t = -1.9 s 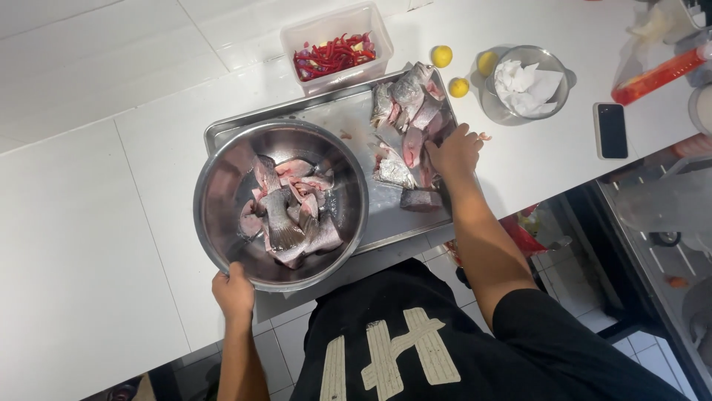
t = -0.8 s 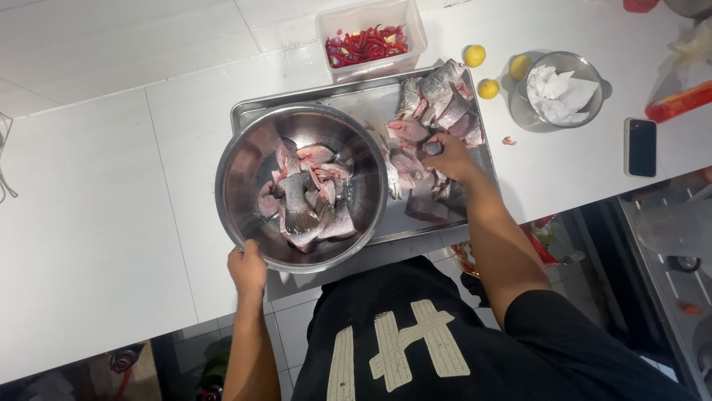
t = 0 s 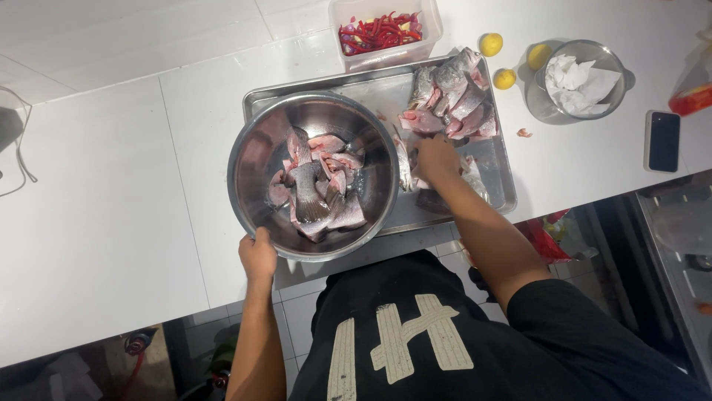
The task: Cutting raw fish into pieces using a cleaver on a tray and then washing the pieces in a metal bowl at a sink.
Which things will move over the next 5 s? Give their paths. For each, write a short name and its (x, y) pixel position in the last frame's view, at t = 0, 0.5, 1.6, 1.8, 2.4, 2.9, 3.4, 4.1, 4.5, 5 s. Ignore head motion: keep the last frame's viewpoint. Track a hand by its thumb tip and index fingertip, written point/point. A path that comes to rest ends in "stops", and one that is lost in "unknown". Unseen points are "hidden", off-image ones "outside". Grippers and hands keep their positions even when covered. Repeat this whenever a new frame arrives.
pink fish chunk: (422, 169) (401, 145) (335, 198) stops
silver-skinned fish slice: (468, 102) (468, 102) (471, 91) (459, 121) (472, 100) (474, 133) (348, 175) hidden hidden hidden
silvery fish head half: (403, 162) (403, 162) (403, 162) (403, 162) (403, 162) (403, 162) (403, 162) (424, 120) (373, 153) (373, 153)
left hand: (263, 233)/(269, 243) (262, 232)/(269, 240) (280, 196)/(257, 189) (281, 193)/(259, 188) (297, 185)/(288, 183) (302, 178)/(295, 176) (295, 178)/(292, 177) (289, 194)/(285, 190) (299, 188)/(294, 185) (300, 189)/(295, 185)
right hand: (415, 173)/(412, 152) (395, 152)/(402, 114) (451, 106)/(476, 91) (456, 119)/(469, 103) (444, 115)/(458, 97) (475, 117)/(473, 122) (420, 141)/(422, 129) (407, 148)/(432, 110) (412, 120)/(422, 100) (400, 123)/(406, 116)

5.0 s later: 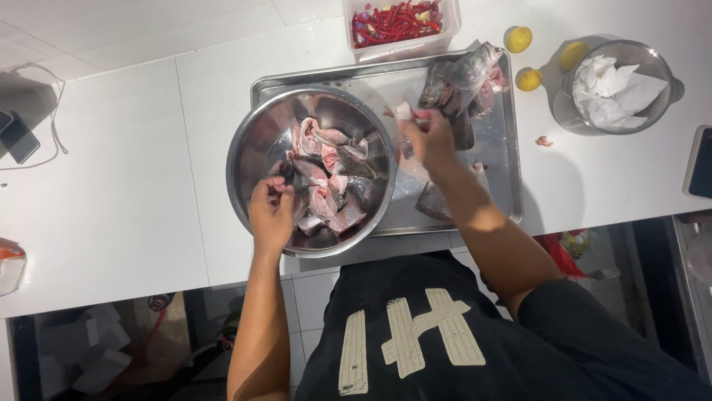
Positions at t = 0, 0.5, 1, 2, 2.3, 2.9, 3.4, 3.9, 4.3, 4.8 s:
dark-skinned fish steak: (433, 203) (432, 202) (350, 178) hidden hidden hidden hidden hidden hidden hidden
grey fish head half: (470, 190) (470, 190) (470, 190) (347, 128) (340, 130) stops
large silver fish piece: (473, 69) (473, 69) (473, 69) (473, 69) (480, 67) (454, 67) (397, 96) (288, 160) stops
red-fleshed fish steak: hidden hidden hidden hidden hidden hidden hidden (353, 190) (330, 191) (317, 189)
left hand: (287, 187)/(283, 182) (297, 178)/(293, 174) (299, 176)/(296, 172) (354, 203)/(354, 186) (353, 198)/(356, 189) (358, 194)/(363, 187) (371, 208)/(361, 190) (355, 207)/(345, 197) (326, 195)/(315, 186) (330, 197)/(309, 184)
right hand: (399, 126)/(408, 117) (429, 215)/(428, 194) (377, 164)/(394, 142) (339, 148)/(381, 94) (457, 82)/(493, 72) (430, 79)/(469, 57) (369, 98)/(408, 69) (371, 156)/(383, 133) (329, 198)/(331, 194) (328, 202)/(328, 194)

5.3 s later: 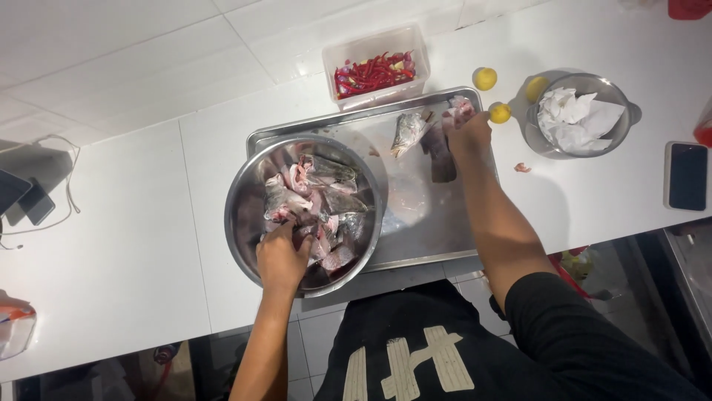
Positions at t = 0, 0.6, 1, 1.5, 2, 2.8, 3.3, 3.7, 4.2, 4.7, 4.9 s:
large steel bowl: (303, 216) (303, 216) (303, 216) (303, 216) (303, 216) (303, 216) (303, 209) (363, 252) outside outside outside
pointed fish head: (409, 130) (409, 130) (405, 123) (416, 146) (423, 159) (344, 172) outside stops
fish tail piece: (441, 154) (441, 154) (441, 154) (441, 154) (442, 191) (406, 181) hidden hidden hidden hidden hidden
pale pink fish chunk: (458, 114) (455, 133) (448, 123) (454, 117) (696, 384) stops
red-fleshed fish steak: (300, 231) (289, 245) stops
left hand: (309, 239)/(294, 224) (427, 179)/(413, 147) (437, 168)/(425, 121) (433, 160)/(430, 146) (436, 157)/(423, 158) (361, 187)/(353, 162) (241, 197)/(236, 201) (285, 212)/(285, 220) (675, 396)/(638, 385) outside outside
right hand: (444, 124)/(473, 116) (443, 130)/(459, 94) (446, 142)/(443, 124) (447, 127)/(442, 107) (422, 163)/(414, 137) (384, 195)/(397, 179) (364, 219)/(369, 207) (443, 298)/(442, 279) outside outside outside

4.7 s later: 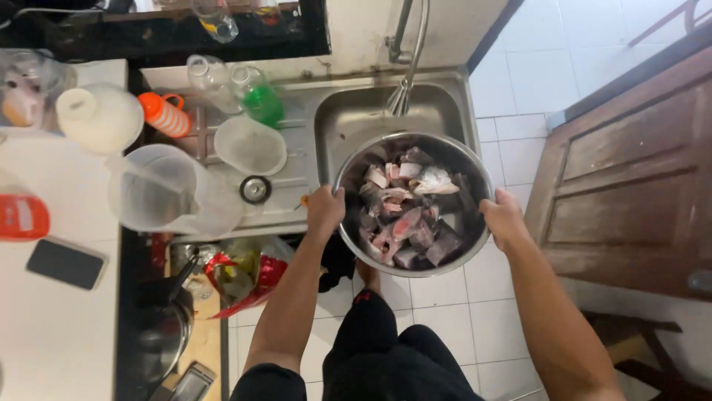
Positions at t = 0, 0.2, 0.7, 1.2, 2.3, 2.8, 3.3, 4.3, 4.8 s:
large steel bowl: (413, 204) (403, 151) (389, 141) (384, 133) stops
chrome tap handle: (405, 56) (405, 56) (421, 46) (415, 56) stops
left hand: (341, 185)/(336, 191) (339, 146)/(336, 158) (337, 149)/(326, 140) (360, 122)/(366, 117) (363, 101)/(371, 102) (355, 126)/(349, 143) (365, 123)/(350, 130) (371, 131)/(363, 125) (376, 118)/(377, 119)
right hand: (477, 205)/(480, 191) (455, 154)/(465, 145) (428, 31)/(427, 31) (418, 96)/(406, 95) (393, 120)/(398, 117) (393, 117)/(391, 126) (384, 138)/(388, 119) (379, 136)/(379, 132) (384, 169)/(385, 168)

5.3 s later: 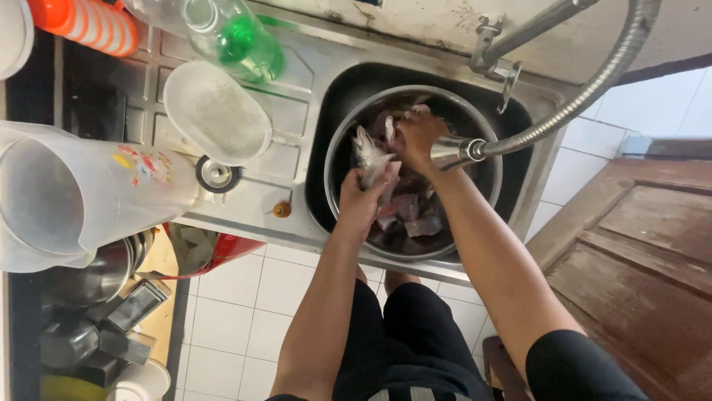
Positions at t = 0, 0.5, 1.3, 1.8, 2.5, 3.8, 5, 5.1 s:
left hand: (393, 172)/(374, 177) (356, 164)/(348, 153) (423, 143)/(419, 133) (355, 180)/(354, 163) (424, 142)/(415, 138) (375, 179)/(352, 156) (375, 186)/(364, 169) (392, 186)/(383, 172)
right hand: (396, 144)/(405, 133) (392, 133)/(400, 126) (419, 176)/(420, 161) (378, 128)/(379, 133) (429, 159)/(429, 166) (421, 144)/(435, 123) (417, 185)/(418, 166) (424, 185)/(425, 171)

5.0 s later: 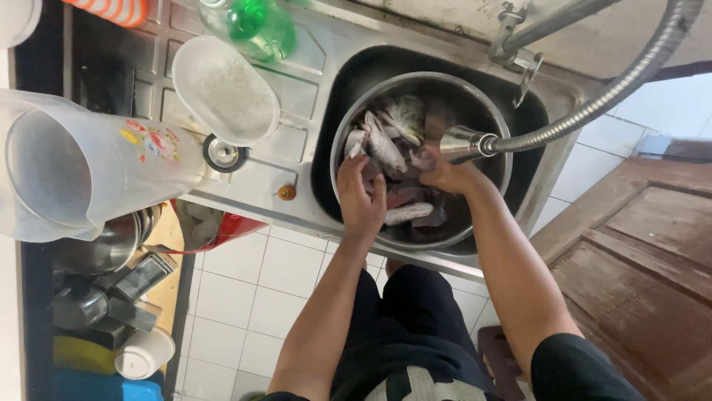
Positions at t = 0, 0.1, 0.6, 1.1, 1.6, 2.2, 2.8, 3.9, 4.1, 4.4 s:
left hand: (381, 176)/(370, 158) (397, 178)/(389, 162) (439, 140)/(434, 142) (427, 147)/(407, 131) (438, 136)/(390, 130) (428, 145)/(417, 145) (383, 194)/(357, 176) (399, 200)/(394, 211) (393, 200)/(387, 197) (388, 209)/(383, 199)
right hand: (423, 177)/(426, 157) (430, 177)/(432, 163) (454, 164)/(460, 160) (431, 177)/(434, 156) (438, 155)/(446, 140) (452, 169)/(457, 168) (422, 171)/(439, 158) (434, 165)/(438, 172) (446, 174)/(450, 175) (445, 177)/(448, 170)

